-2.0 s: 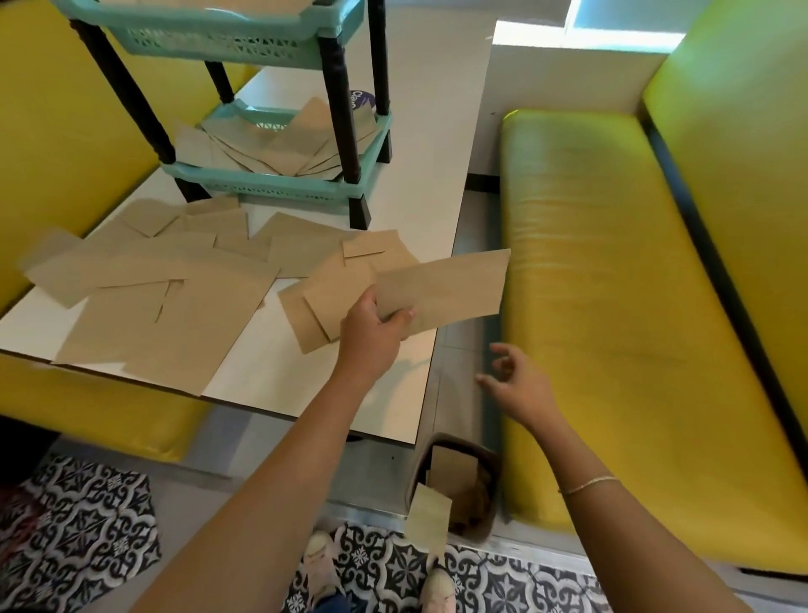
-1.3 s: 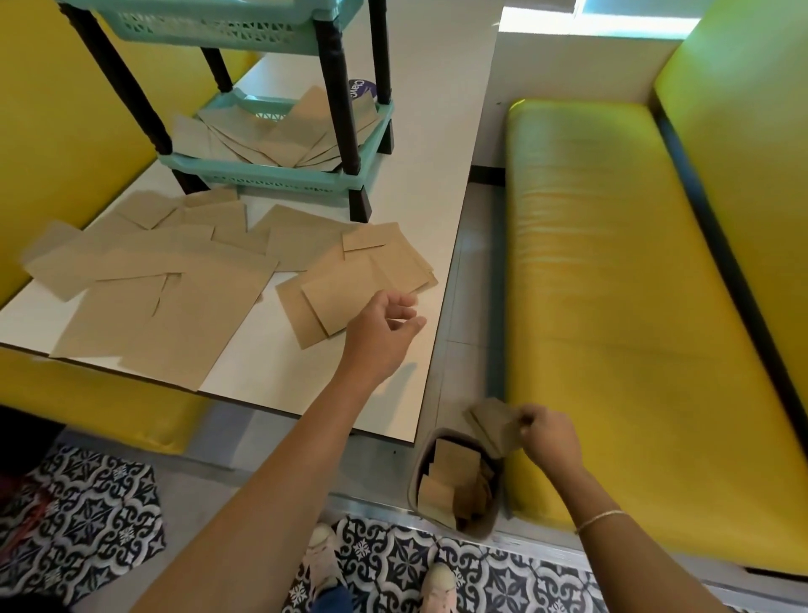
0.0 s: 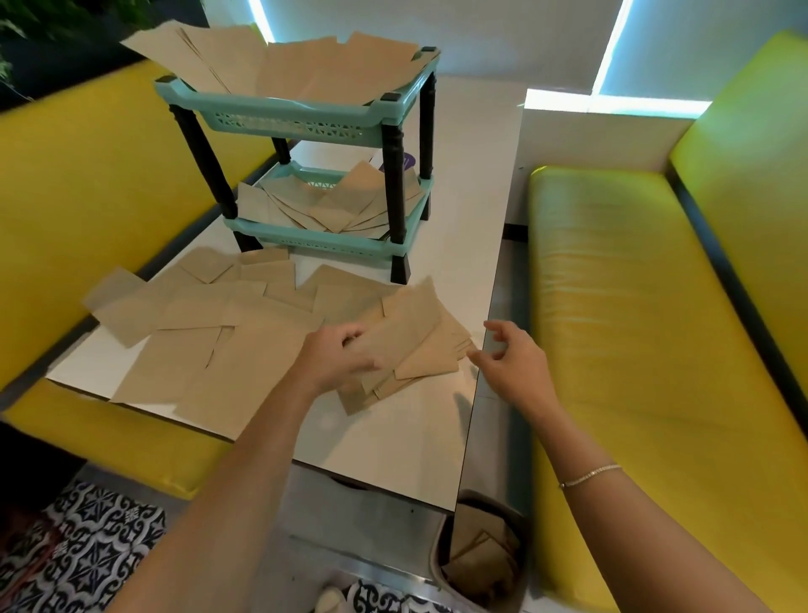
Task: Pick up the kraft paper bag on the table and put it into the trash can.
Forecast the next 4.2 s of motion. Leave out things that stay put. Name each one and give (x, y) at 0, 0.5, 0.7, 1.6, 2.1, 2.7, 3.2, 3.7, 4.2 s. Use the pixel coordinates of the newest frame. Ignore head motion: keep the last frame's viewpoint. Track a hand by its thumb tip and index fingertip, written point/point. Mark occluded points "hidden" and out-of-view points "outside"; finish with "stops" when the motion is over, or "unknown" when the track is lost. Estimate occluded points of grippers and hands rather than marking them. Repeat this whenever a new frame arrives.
kraft paper bag: (398, 331) (548, 342) (585, 393) (501, 570) (501, 570) hidden hidden hidden hidden
kraft paper bag: (429, 351) (432, 347) (437, 341) (524, 357) (560, 402) (516, 538) (483, 550) stops
kraft paper bag: hidden hidden hidden (461, 381) (461, 381) (461, 381) (421, 345) (467, 352) (581, 440)
left hand: (383, 364)/(379, 338) (442, 381)/(425, 326) (431, 361)/(425, 351) (475, 333)/(474, 326) (509, 363)/(508, 353) (441, 367)/(437, 352) (421, 365)/(379, 324) (434, 340)/(432, 331) (487, 366)/(480, 347)
right hand: (466, 345)/(485, 318) (569, 333)/(582, 330) (601, 394)/(599, 379) (536, 457)/(529, 443) (567, 420)/(570, 403) (542, 518)/(528, 491) (518, 430)/(504, 422) (503, 359)/(543, 316) (605, 443)/(592, 420)

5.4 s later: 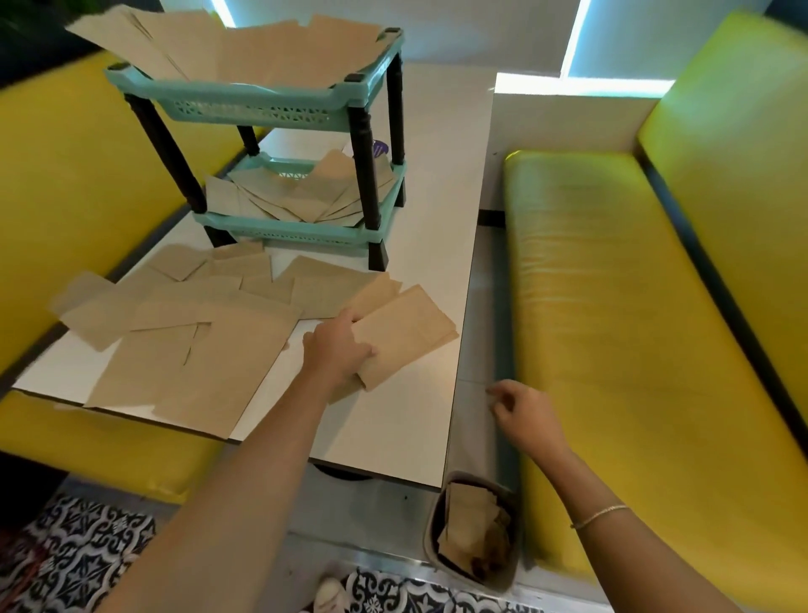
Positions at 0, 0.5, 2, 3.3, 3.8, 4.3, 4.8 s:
kraft paper bag: (401, 331) (484, 366) (498, 541) hidden hidden hidden hidden
kraft paper bag: (347, 386) (392, 332) (523, 403) (475, 524) hidden hidden hidden
kraft paper bag: hidden hidden (366, 319) (366, 319) (370, 310) (382, 341) (395, 346)
kraft paper bag: (323, 286) (323, 286) (323, 286) (323, 286) (322, 294) (337, 321) (345, 324)
left hand: (377, 347)/(359, 318) (398, 347)/(375, 323) (486, 415)/(481, 387) (405, 355)/(394, 335) (379, 333)/(364, 317) (333, 319)/(321, 294) (351, 327)/(342, 309)
right hand: (492, 396)/(486, 384) (511, 346)/(515, 343) (545, 417)/(549, 400) (486, 380)/(480, 363) (436, 314)/(443, 298) (403, 342)/(442, 325) (411, 350)/(431, 350)

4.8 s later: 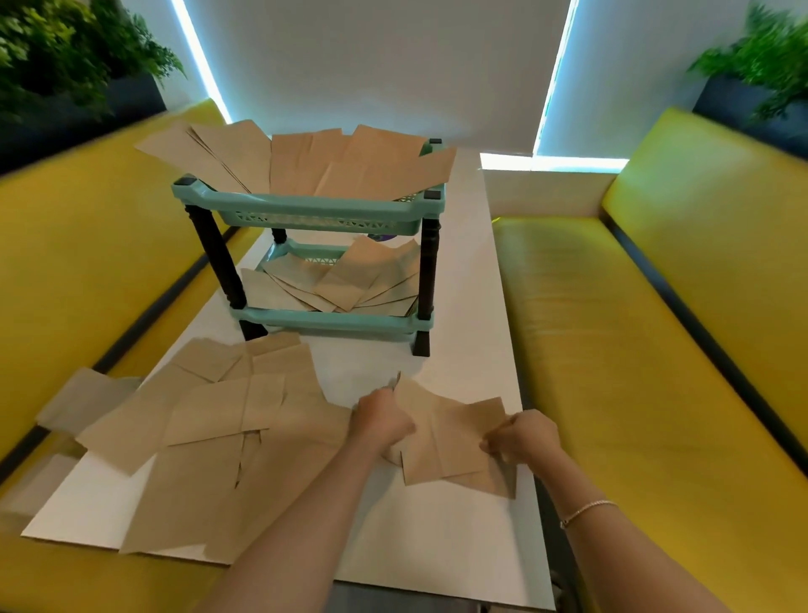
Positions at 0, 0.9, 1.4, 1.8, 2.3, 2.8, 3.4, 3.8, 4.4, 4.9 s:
kraft paper bag: (465, 442) (587, 589) outside outside hidden hidden hidden hidden hidden hidden
kraft paper bag: (414, 423) (596, 439) (618, 484) (631, 545) outside outside hidden hidden hidden hidden
kraft paper bag: (280, 474) (280, 474) (280, 474) (280, 474) (280, 474) (280, 474) (317, 481) (341, 463) (410, 453) (622, 464)
kraft paper bag: hidden hidden hidden hidden hidden hidden (220, 412) (202, 410) (287, 388) (502, 384)
left hand: (413, 424)/(396, 403) (523, 418)/(524, 404) (538, 456)/(545, 446) (557, 465)/(537, 438) (510, 479)/(503, 463) (434, 457)/(422, 442) (315, 478)/(269, 427) (285, 408)/(276, 373) (304, 381)/(290, 375) (492, 370)/(476, 352)
right hand: (479, 444)/(497, 441) (614, 573)/(590, 556) (599, 518)/(604, 489) (660, 541)/(642, 534) (594, 602)/(571, 589) (562, 452)/(547, 444) (371, 433)/(379, 383) (377, 427)/(376, 416) (470, 413)/(454, 406) (685, 465)/(659, 440)

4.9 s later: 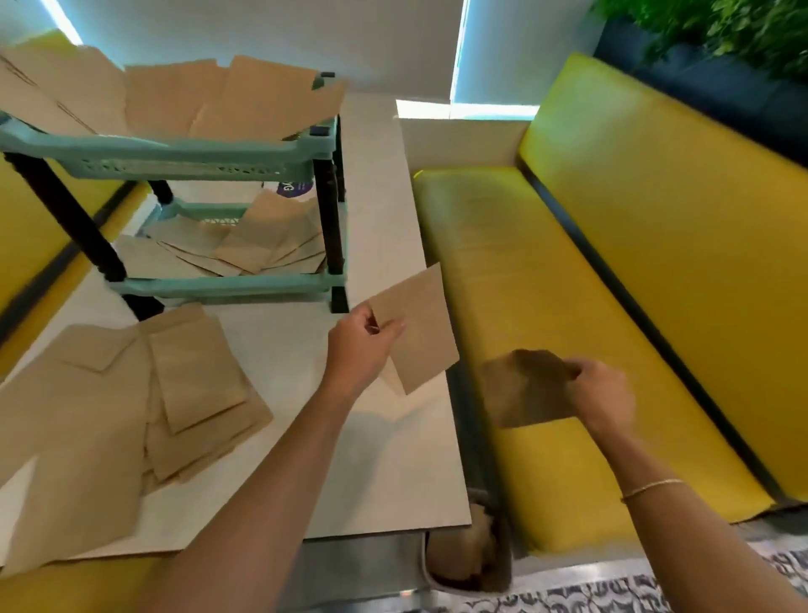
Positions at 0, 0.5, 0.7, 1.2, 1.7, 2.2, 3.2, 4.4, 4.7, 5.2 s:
kraft paper bag: (530, 388) (509, 492) (493, 521) (493, 521) hidden hidden hidden hidden hidden hidden
kraft paper bag: (414, 329) (468, 345) (472, 354) (508, 388) (503, 511) hidden hidden hidden hidden hidden
kraft paper bag: (86, 461) (86, 461) (86, 461) (86, 461) (86, 461) (86, 461) (82, 471) (145, 411) (378, 335) (555, 463)
kraft paper bag: (44, 392) (44, 392) (44, 392) (44, 392) (44, 392) (44, 392) (44, 392) (98, 363) (262, 283) (460, 324)
left hand: (404, 316)/(389, 300) (455, 341)/(437, 330) (460, 351)/(446, 340) (486, 351)/(471, 337) (446, 369)/(444, 361) (314, 377)/(300, 364) (106, 456)/(105, 426) (90, 346)/(69, 350) (247, 299)/(235, 286) (446, 340)/(442, 331)
right hand: (581, 381)/(561, 363) (526, 472)/(504, 462) (511, 453)/(494, 433) (535, 407)/(536, 403) (513, 484)/(496, 477) (443, 329)/(434, 320) (125, 396)/(133, 347) (226, 340)/(218, 344) (441, 290)/(425, 289) (580, 445)/(557, 432)

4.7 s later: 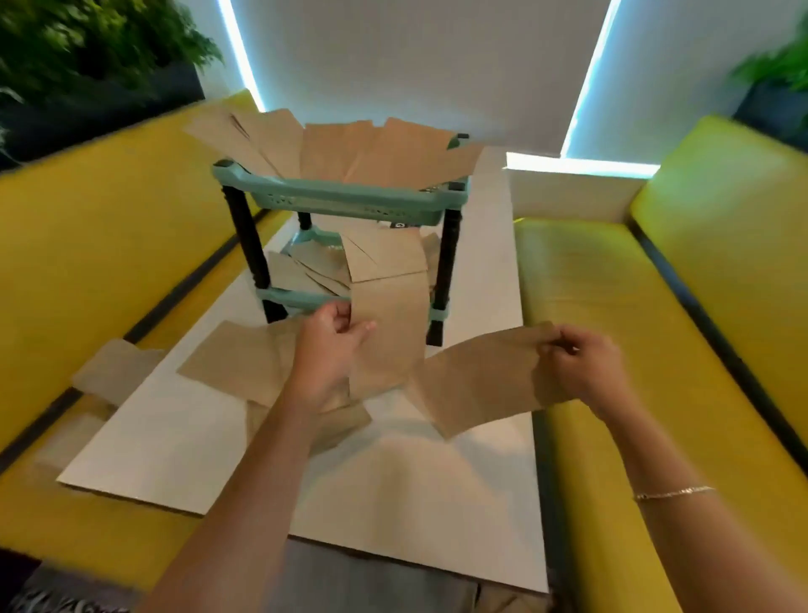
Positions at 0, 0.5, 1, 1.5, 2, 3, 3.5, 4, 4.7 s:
kraft paper bag: (490, 377) (657, 562) outside outside hidden hidden hidden hidden hidden
kraft paper bag: (386, 310) (570, 383) (586, 441) (617, 532) (562, 602) hidden hidden hidden hidden
kraft paper bag: (313, 370) (313, 370) (313, 370) (313, 370) (313, 370) (320, 369) (336, 399) (324, 395) (343, 378)
kraft paper bag: (237, 359) (237, 359) (237, 359) (237, 359) (237, 359) (237, 359) (295, 372) (288, 379) (335, 331)
left hand: (374, 322)/(367, 309) (547, 395)/(546, 385) (568, 442)/(564, 434) (601, 485)/(588, 456) (526, 441)/(520, 427) (329, 405)/(291, 386) (290, 379)/(259, 358) (262, 387)/(249, 370) (328, 315)/(327, 312)
right hand: (549, 344)/(533, 340) (688, 551)/(658, 527) (606, 503)/(618, 464) (671, 506)/(662, 506) (586, 571)/(567, 545) (398, 375)/(392, 360) (366, 371)/(362, 362) (344, 357)/(343, 349) (379, 330)/(370, 329)

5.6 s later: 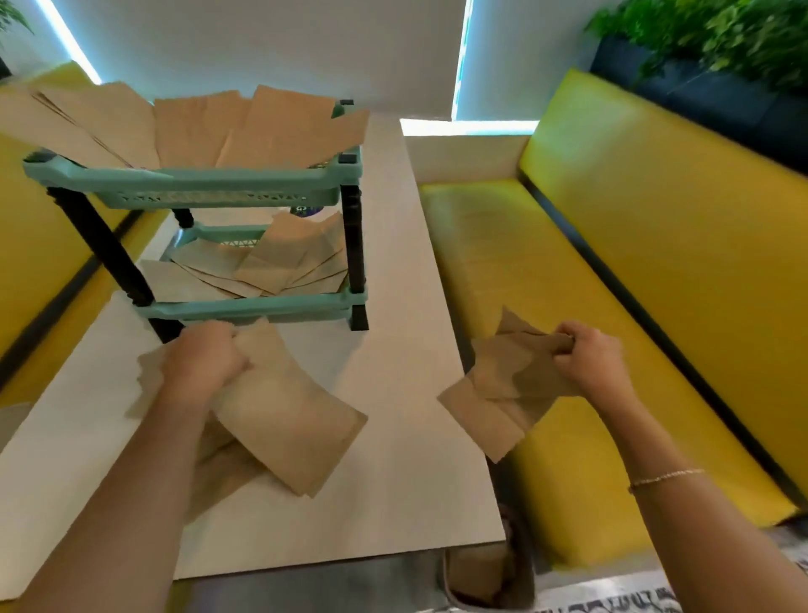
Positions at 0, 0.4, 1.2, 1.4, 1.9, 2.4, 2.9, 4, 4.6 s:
kraft paper bag: (518, 364) (567, 426) (535, 562) (535, 562) hidden hidden hidden hidden hidden
kraft paper bag: (492, 411) (563, 468) hidden hidden hidden hidden hidden hidden hidden
kraft paper bag: (288, 407) (356, 391) (520, 382) (548, 400) (545, 511) (517, 563) hidden hidden hidden
kraft paper bag: hidden (423, 443) (423, 443) (423, 443) (392, 432) (405, 419) (444, 400) (566, 454) (567, 528)
kraft paper bag: hidden (214, 391) (214, 391) (214, 391) (214, 391) (214, 391) (214, 391) (511, 353) (555, 407)
left hand: (247, 356)/(235, 337) (310, 354)/(285, 364) (466, 366)/(463, 368) (491, 378)/(488, 377) (472, 441)/(427, 402) (434, 432)/(434, 397) (396, 369)/(384, 354) (501, 378)/(491, 370) (545, 406)/(539, 393)
right hand: (563, 349)/(551, 342) (591, 421)/(578, 407) (526, 469)/(526, 438) (552, 431)/(546, 404) (575, 499)/(551, 490) (511, 446)/(501, 439) (452, 377)/(450, 360) (587, 456)/(569, 437) (538, 433)/(540, 406)

